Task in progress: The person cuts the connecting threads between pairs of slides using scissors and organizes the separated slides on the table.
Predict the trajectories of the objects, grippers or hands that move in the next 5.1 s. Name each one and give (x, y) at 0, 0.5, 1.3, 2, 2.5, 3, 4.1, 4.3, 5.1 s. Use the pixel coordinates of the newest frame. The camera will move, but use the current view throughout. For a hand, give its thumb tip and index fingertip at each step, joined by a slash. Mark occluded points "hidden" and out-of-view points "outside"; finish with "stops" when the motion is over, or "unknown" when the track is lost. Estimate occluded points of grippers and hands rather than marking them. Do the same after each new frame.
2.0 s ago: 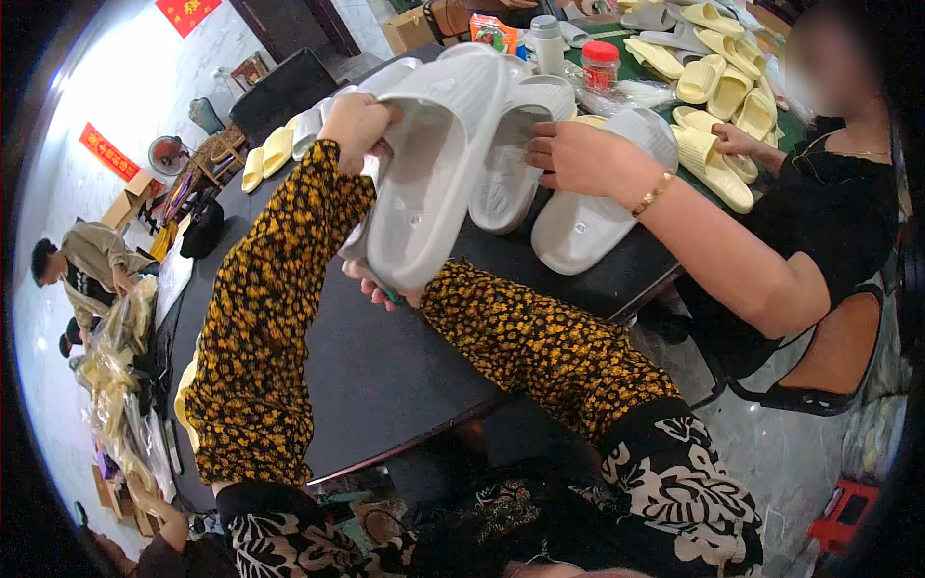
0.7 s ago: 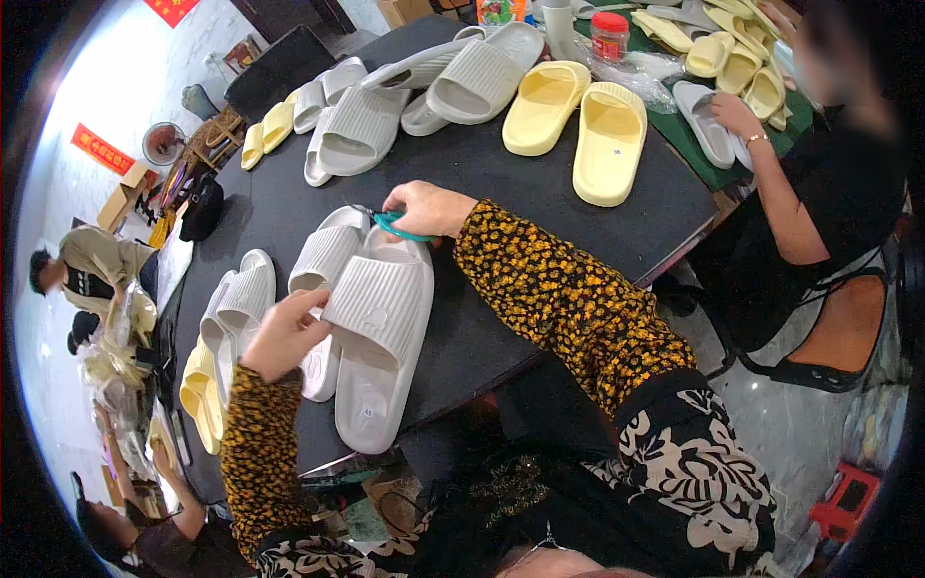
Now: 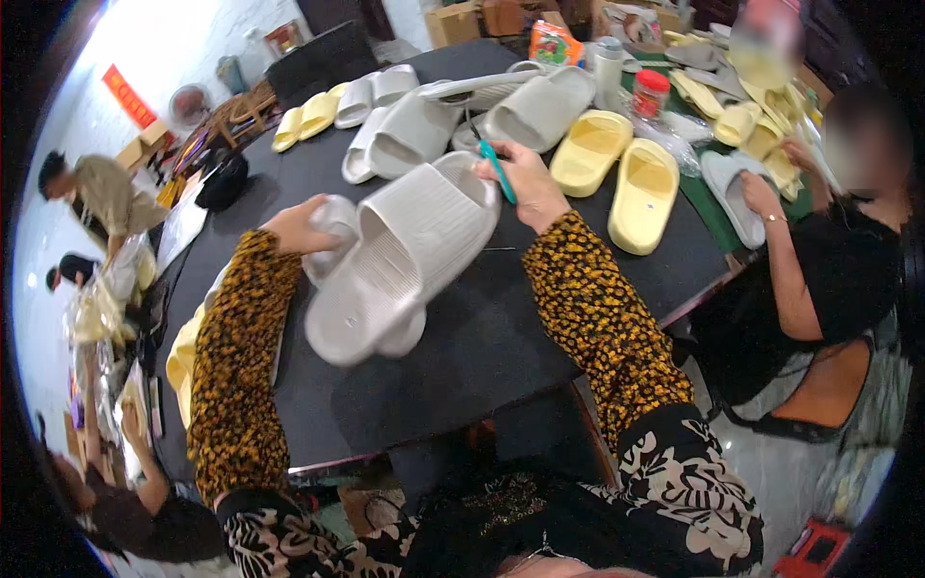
teal-handled scissors: (491, 162) (511, 126) (471, 173) (507, 157) (494, 166) (477, 184) (450, 208) (444, 215) (424, 208)
grey ribbed slide: (405, 257) (424, 192) (401, 223) (417, 201) (414, 201) (335, 120) (609, 95) stops
grey ribbed slide: (335, 243) (344, 274) (376, 285) (350, 262) (326, 263) (249, 219) (561, 150) stops
pair of grey ribbed slides: (237, 301) (237, 301) (237, 301) (237, 301) (237, 301) (237, 301) (237, 301) (240, 323) (319, 293)
left hand: (337, 245)/(327, 200) (312, 228)/(279, 209) (345, 232)/(315, 241) (285, 258)/(302, 279) (258, 275)/(276, 277) (190, 262)/(208, 260) (371, 223)/(357, 201) (225, 293)/(204, 285) (314, 279)/(304, 279)
right hand: (474, 167)/(475, 149) (501, 135)/(518, 125) (458, 181)/(479, 165) (489, 156)/(492, 147) (475, 168)/(479, 154) (463, 163)/(460, 178) (435, 199)/(436, 207) (429, 204)/(435, 213) (410, 222)/(410, 204)

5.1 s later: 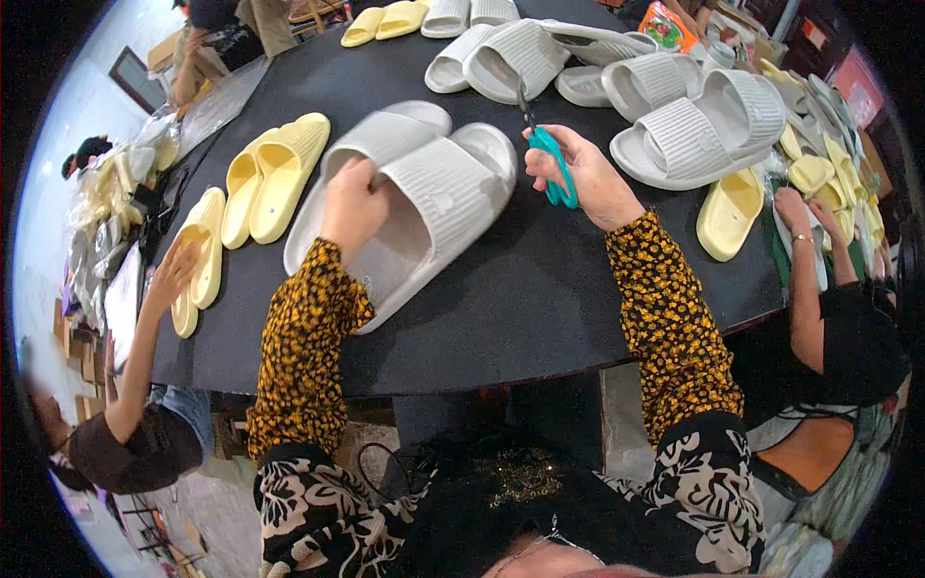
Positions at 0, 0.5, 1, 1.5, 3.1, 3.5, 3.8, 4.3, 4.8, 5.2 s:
teal-handled scissors: (543, 147) (534, 181) (537, 182) (544, 175) (554, 148) (550, 147) (547, 146) (554, 142) (538, 159) (532, 173)
pair of grey ribbed slides: (402, 199) (382, 172) (390, 163) (390, 147) (439, 135) (439, 135) (441, 133) (419, 136) (404, 150) (409, 153)
left hand: (387, 184)/(375, 181) (372, 173)/(365, 161) (378, 173)/(373, 157) (372, 174)/(370, 158) (392, 184)/(413, 163) (394, 184)/(415, 162) (396, 187)/(419, 160) (372, 173)/(386, 146) (375, 174)/(373, 160) (387, 182)/(389, 164)
right hand: (529, 155)/(525, 138) (518, 205)/(525, 167) (523, 204)/(528, 167) (529, 191)/(536, 158) (534, 162)/(545, 122) (533, 167)/(548, 118) (528, 167)/(543, 119) (533, 153)/(547, 115) (523, 173)/(519, 152) (517, 187)/(510, 178)

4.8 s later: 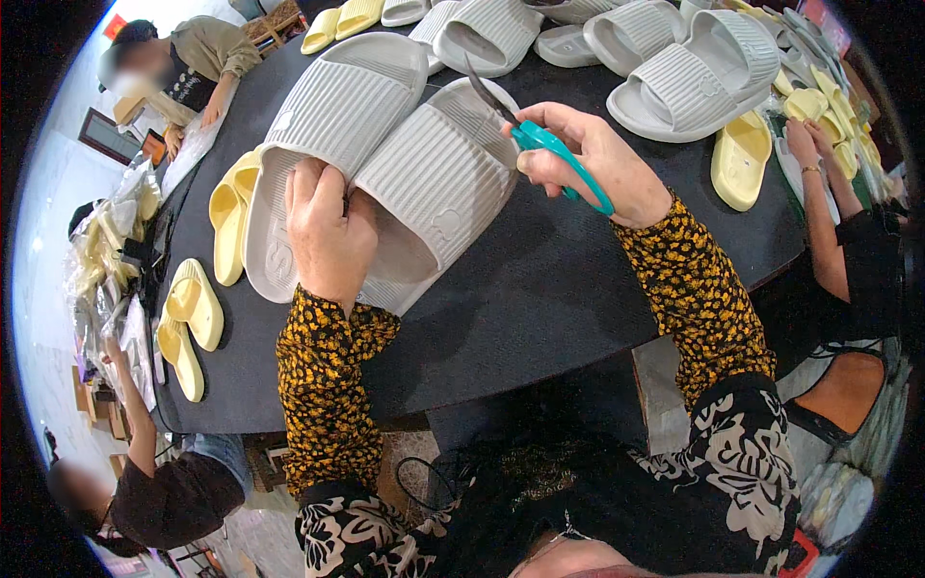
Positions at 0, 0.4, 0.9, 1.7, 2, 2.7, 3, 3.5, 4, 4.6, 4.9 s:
teal-handled scissors: (535, 139) (530, 155) (548, 142) (550, 151) (555, 157) (547, 162) (557, 145) (574, 125) (554, 114) (534, 104) (557, 137)
pair of grey ribbed slides: (376, 166) (382, 170) (391, 181) (414, 217) (429, 215) (426, 204) (414, 207) (420, 193) (570, 144) (739, 135) (750, 135)
left hand: (352, 188)/(346, 174) (368, 195)/(365, 175) (372, 195)/(369, 178) (333, 176)/(340, 166) (317, 168)/(322, 146) (398, 212)/(389, 185) (401, 200)/(394, 192) (367, 194)/(364, 181) (478, 61)/(475, 73) (724, 79)/(708, 70) (493, 56)/(484, 52)
right hand: (522, 161)/(510, 132) (516, 176)/(505, 162) (531, 147)/(524, 156) (537, 141)/(520, 154) (540, 153)/(523, 162) (531, 166)/(519, 174) (536, 144)/(534, 156) (560, 115)/(547, 122) (532, 130)/(526, 127) (532, 122)/(530, 129) (531, 132)/(522, 132)

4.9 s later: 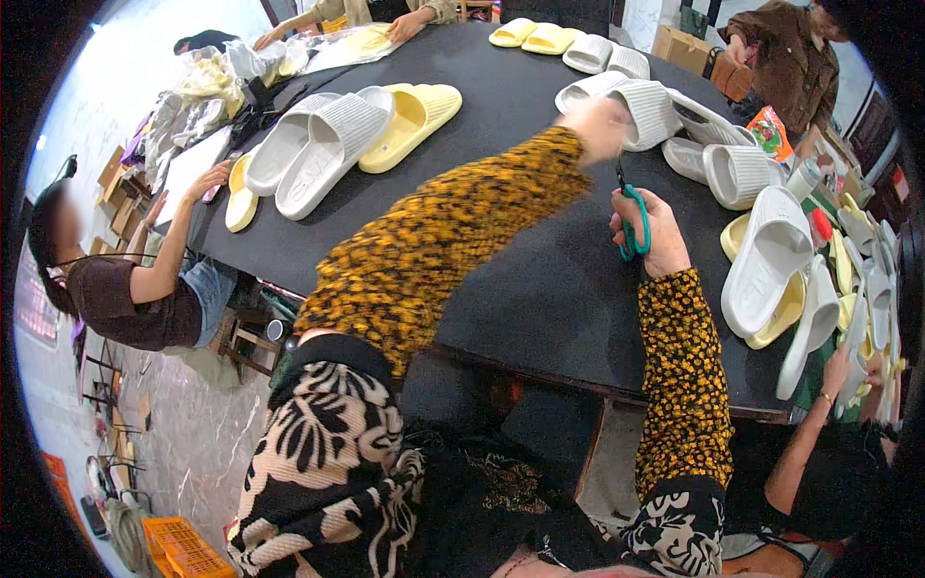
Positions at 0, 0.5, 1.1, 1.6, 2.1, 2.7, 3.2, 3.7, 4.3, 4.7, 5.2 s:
teal-handled scissors: (630, 210) (617, 209) (612, 202) (628, 208) (629, 208) (656, 198) (646, 206) (634, 207) (618, 207) (628, 205) (639, 195)
pair of grey ribbed slides: (318, 144) (318, 144) (323, 136) (328, 141) (403, 113) (545, 222) (536, 231) (536, 242) (535, 251) (533, 249) (527, 217)
left hand: (616, 128)/(611, 124) (282, 137)/(276, 123) (319, 129)/(322, 126) (332, 134)/(324, 130) (372, 115)/(389, 76) (530, 217)/(562, 198) (526, 220)/(544, 210) (523, 186)/(537, 180) (554, 208)/(547, 199) (525, 211)/(520, 207) (517, 200)/(525, 191)
right hand: (613, 193)/(607, 193) (596, 192)/(594, 196) (600, 197)/(597, 203) (614, 198)/(610, 203) (616, 200)/(613, 202) (644, 183)/(640, 187) (629, 195)/(630, 197) (617, 199)/(623, 194) (602, 206)/(617, 198) (610, 202)/(619, 198) (622, 191)/(632, 188)

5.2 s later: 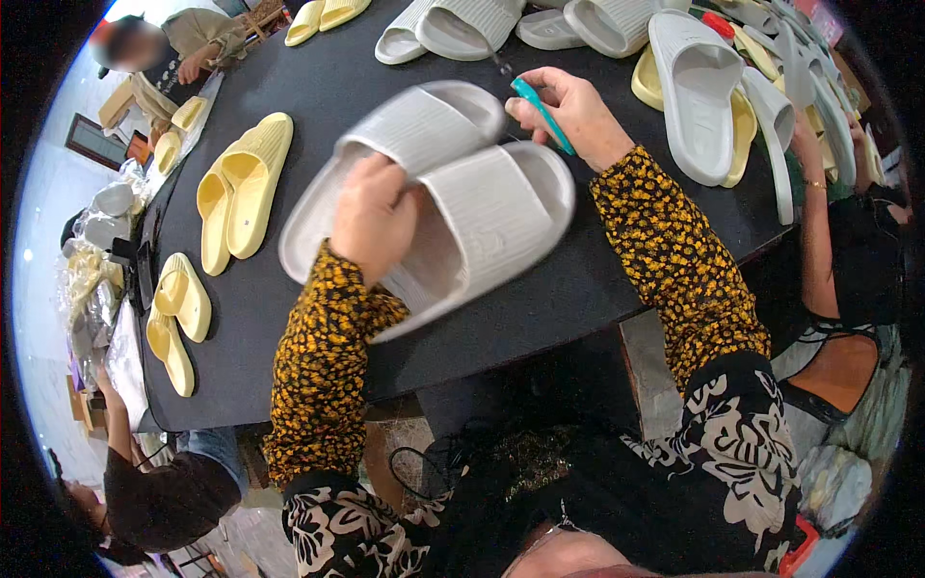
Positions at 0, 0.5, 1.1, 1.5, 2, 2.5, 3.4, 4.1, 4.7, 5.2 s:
teal-handled scissors: (529, 98) (478, 130) (481, 139) (483, 137) (495, 109) (491, 104) (521, 88) (544, 87) (544, 115) (517, 152)
pair of grey ribbed slides: (431, 202) (330, 152) (334, 147) (335, 147) (368, 151) (390, 167) (458, 232) (457, 211) (424, 104) outside
left hand: (408, 189)/(410, 174) (307, 149)/(298, 150) (317, 153)/(309, 146) (323, 156)/(313, 147) (357, 165)/(353, 154) (387, 185)/(387, 171) (459, 227)/(450, 221) (443, 215)/(435, 199) (367, 108)/(378, 93) outside
right hand: (510, 107)/(516, 91) (483, 156)/(479, 116) (482, 170)/(479, 121) (483, 161)/(482, 123) (492, 136)/(494, 93) (492, 132)/(495, 87) (509, 97)/(522, 82) (515, 97)/(526, 80) (503, 97)/(501, 112) (465, 143)/(469, 154)

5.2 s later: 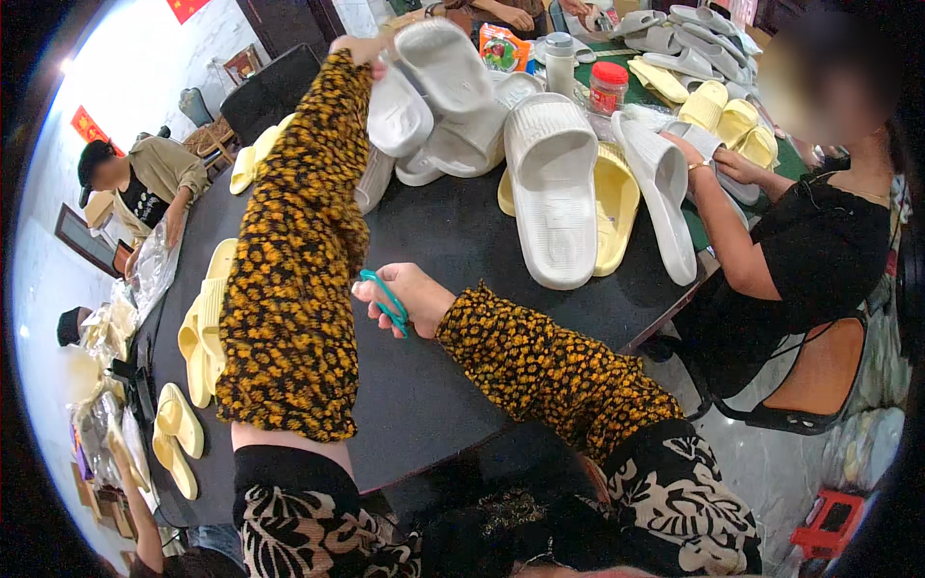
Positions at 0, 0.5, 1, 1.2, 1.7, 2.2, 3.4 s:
teal-handled scissors: (384, 298) (382, 281) (366, 298) (362, 289) (380, 280) (376, 294) (380, 281)
pair of grey ribbed slides: (426, 84) (385, 92) stops
left hand: (389, 39)/(378, 58) (330, 112)/(327, 115) (268, 334)/(264, 325) (270, 416)/(266, 405) (280, 542)/(278, 537) (162, 466)/(159, 460) (164, 349)/(148, 358)
right hand: (355, 292)/(365, 298) (356, 279)/(367, 286) (368, 275)/(381, 277) (375, 255)/(383, 257) (406, 264)/(395, 231) (417, 256)/(396, 244) (278, 243)/(269, 236)

